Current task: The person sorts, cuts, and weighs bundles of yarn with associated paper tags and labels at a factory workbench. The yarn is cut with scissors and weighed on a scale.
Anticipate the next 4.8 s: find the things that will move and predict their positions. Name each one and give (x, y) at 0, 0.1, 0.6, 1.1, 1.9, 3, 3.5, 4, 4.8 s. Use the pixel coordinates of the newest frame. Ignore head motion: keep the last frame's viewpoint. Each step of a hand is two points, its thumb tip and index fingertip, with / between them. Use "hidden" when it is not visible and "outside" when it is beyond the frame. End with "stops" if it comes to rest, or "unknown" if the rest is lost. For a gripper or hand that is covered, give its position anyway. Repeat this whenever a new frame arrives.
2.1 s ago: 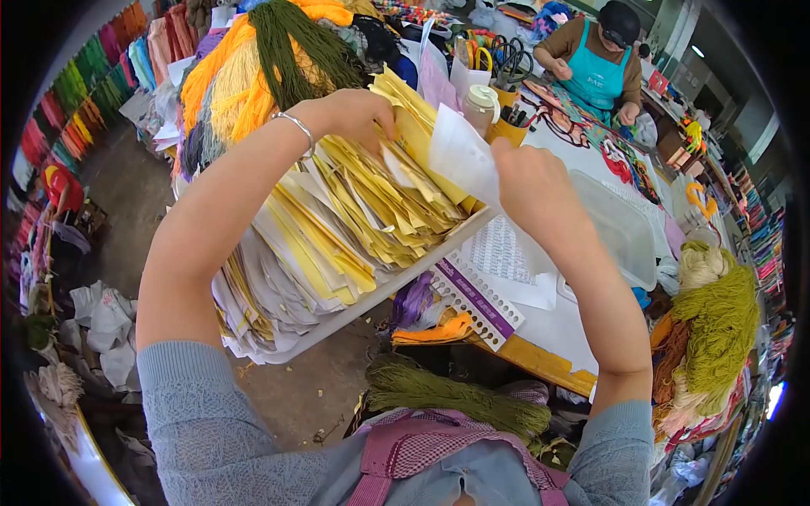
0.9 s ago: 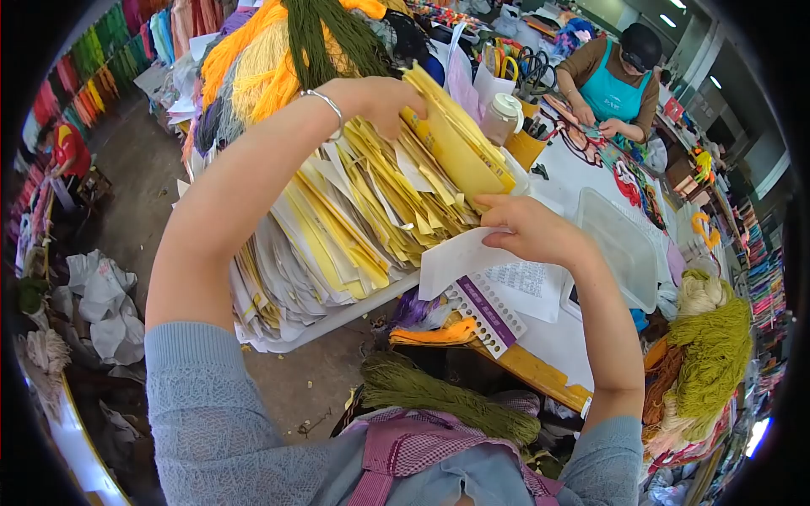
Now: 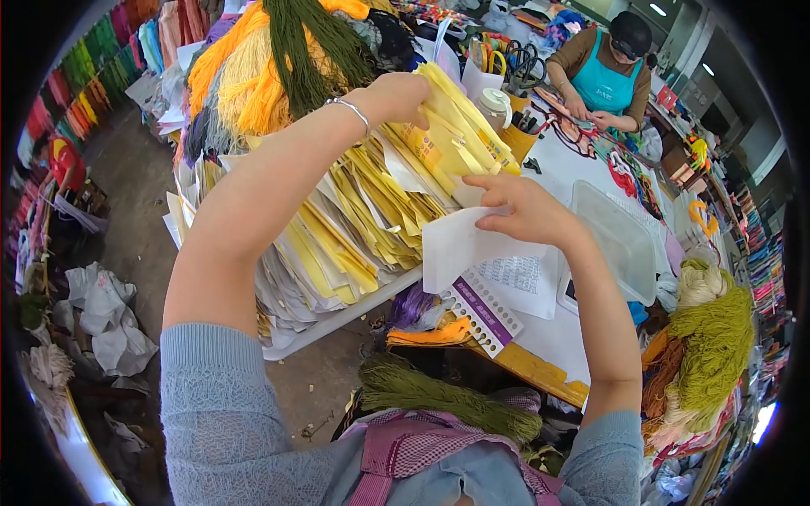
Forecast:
white folded paper sheet: (466, 245) (466, 233) (473, 182) (473, 177) (498, 188) hidden hidden hidden hidden
bunch of yellow paper sheets: (461, 129) (462, 128) (448, 98) (434, 93) (447, 100) (473, 197) stops
thick olive green yarn bundle: (447, 396) (447, 396) (447, 396) (447, 396) (447, 396) (447, 396) (454, 411) (492, 406) (460, 411)
left hand: (421, 129)/(417, 105) (417, 128)/(415, 104) (412, 122)/(411, 105) (385, 152)/(409, 113) (418, 127)/(410, 107) (375, 136)/(384, 126) (433, 413)/(468, 386) (489, 460)/(486, 438) (418, 423)/(426, 411)
right hand: (485, 229)/(493, 220) (482, 216)/(494, 210) (483, 164)/(491, 176) (487, 158)/(503, 164) (518, 176)/(529, 179) (427, 259)/(436, 247) (467, 436)/(488, 403) (509, 426)/(514, 418) (476, 433)/(489, 418)

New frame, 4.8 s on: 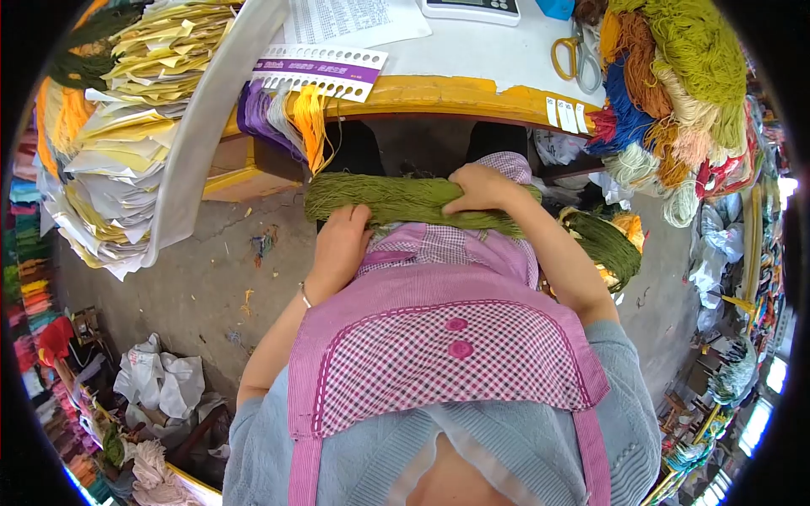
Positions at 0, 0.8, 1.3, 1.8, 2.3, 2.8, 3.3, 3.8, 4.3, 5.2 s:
thick olive green yarn bundle: (411, 200) (434, 189) (434, 189) (432, 188) (418, 143) (121, 240) (164, 312) (305, 182) (284, 193) (308, 184)
thin olive green yarn bundle: hidden (360, 209) (426, 244) (473, 246) (430, 213) stops
left hand: (369, 237)/(365, 219) (273, 187)/(264, 176) (292, 258)/(291, 237) (471, 194)/(474, 171) (448, 260)/(441, 236) unknown
right hand: (447, 216)/(458, 192) (480, 259)/(463, 221) (528, 280)/(528, 263) (539, 279)/(534, 254) (466, 170)/(447, 141) (316, 189)/(285, 145) (265, 245)/(247, 221) (357, 154)/(357, 156) (423, 135)/(423, 138) (379, 148)/(388, 148)

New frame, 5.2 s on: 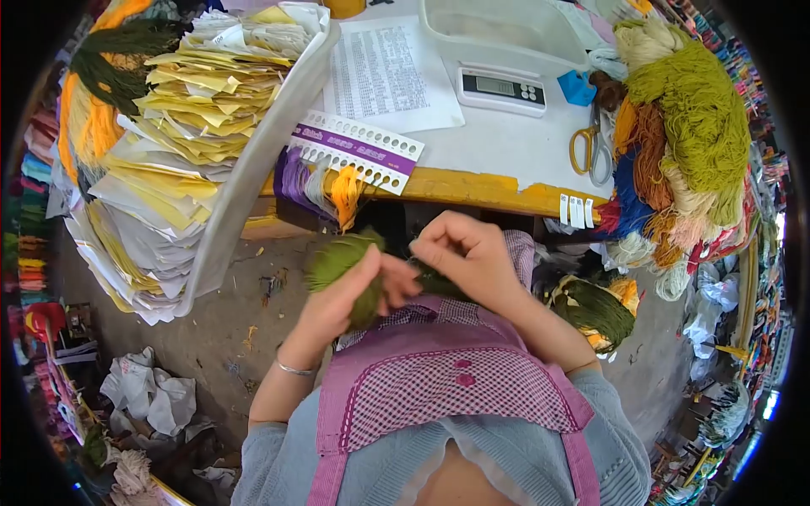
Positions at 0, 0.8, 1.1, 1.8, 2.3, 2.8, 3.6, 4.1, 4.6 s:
thick olive green yarn bundle: (347, 269) (223, 308) (254, 288) (234, 257) (168, 311) (300, 284) (311, 245) (326, 232) (342, 229)
left hand: (376, 252)/(409, 276) (44, 290)/(54, 295) (66, 254)/(78, 188) (44, 254)/(44, 224) (31, 321)/(23, 271) (428, 331)/(367, 170) (320, 252)/(318, 146) (343, 223)/(331, 144) (371, 215)/(373, 157)
right hand: (417, 253)/(423, 251) (350, 321)/(335, 282) (401, 286)/(379, 259) (477, 185)/(475, 182) (463, 263)/(456, 239) (378, 312)/(349, 219) (364, 269)/(348, 225) (373, 259)/(372, 227) (388, 249)/(391, 226)

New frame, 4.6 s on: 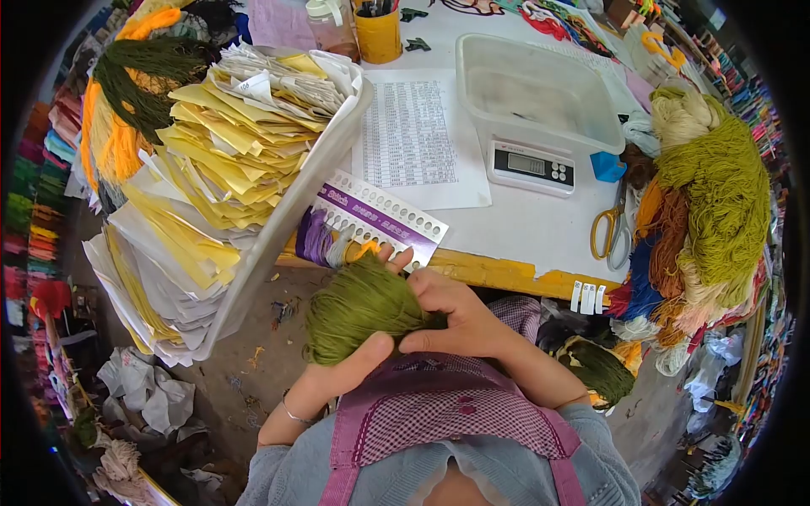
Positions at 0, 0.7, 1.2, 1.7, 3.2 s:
thick olive green yarn bundle: (361, 310) (383, 296) (387, 291) (392, 302) (299, 375)
left hand: (391, 336)/(398, 255) (415, 312)/(416, 289) (414, 307)/(413, 286) (417, 320)/(417, 297) (223, 360)/(234, 380)
right hand: (403, 343)/(408, 319) (423, 314)/(420, 297) (436, 298)/(425, 287) (426, 317)/(420, 300) (412, 415)/(432, 376)

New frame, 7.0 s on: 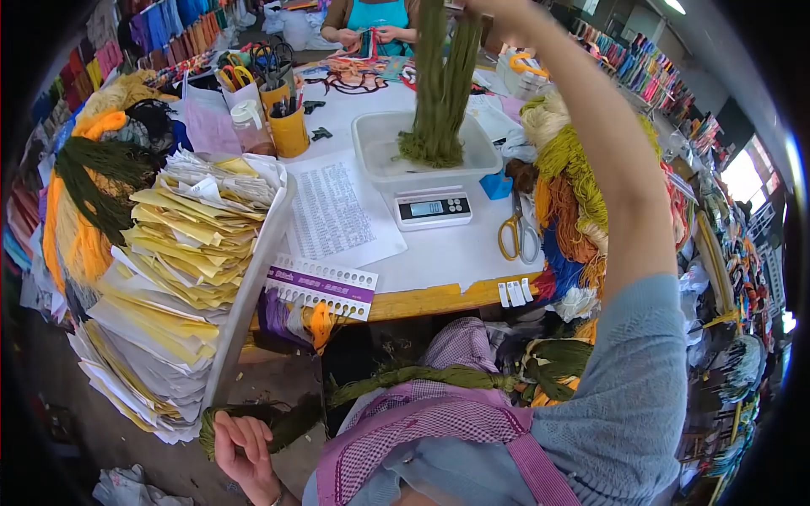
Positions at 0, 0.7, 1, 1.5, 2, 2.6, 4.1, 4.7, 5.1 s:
thick olive green yarn bundle: (253, 428) (331, 397) (397, 362) (365, 337) (338, 308) (370, 258) (366, 260) (360, 262) (357, 267)
medium olive green yarn bundle: (439, 95) (447, 161) (447, 161) (447, 161) (431, 152) (434, 176) stops
left hand: (211, 419)/(237, 440) (275, 414)/(308, 310) (449, 398)/(421, 298) (374, 302)/(390, 280) (363, 275)/(384, 268) (428, 216)/(439, 218) (425, 221)/(434, 211) (416, 218)/(425, 211) (411, 223)/(419, 214)
right hand: (434, 26)/(440, 15) (425, 306)/(420, 289) (430, 350)/(408, 368) (445, 271)/(456, 235) (452, 191)/(457, 173) (457, 207)/(437, 220) (448, 215)/(435, 214) (441, 217)/(433, 210) (446, 209)/(437, 205)

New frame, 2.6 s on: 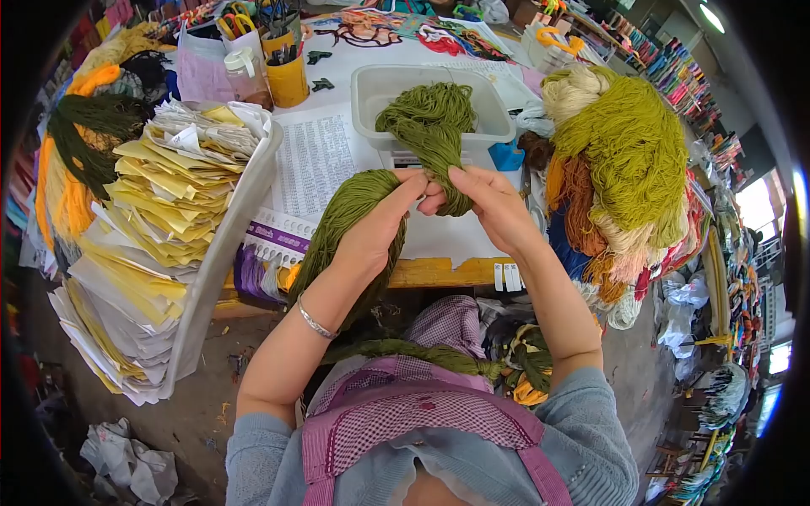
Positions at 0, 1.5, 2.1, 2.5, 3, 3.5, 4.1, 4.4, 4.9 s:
thick olive green yarn bundle: (348, 221) (344, 223) (336, 225) (332, 230) (288, 296) (202, 446) (220, 489) (292, 385) (291, 357)
medium olive green yarn bundle: (430, 133) (430, 136) (430, 135) (431, 137) (441, 127) (466, 120) (367, 477) (403, 381) (387, 354)
left hand: (419, 179)/(433, 183) (416, 185)/(428, 175) (405, 180)/(418, 174) (398, 186)/(410, 176) (299, 248)/(321, 289) (116, 487)/(113, 479) (277, 502)/(138, 357) (373, 400)/(340, 304) (349, 345)/(346, 340)
right hand: (455, 173)/(431, 185) (444, 181)/(429, 177) (435, 182)/(427, 173) (442, 173)/(432, 167) (489, 74)/(481, 88) outside/(514, 0) (359, 451)/(359, 395) (414, 291)/(380, 242) (426, 145)/(440, 140)

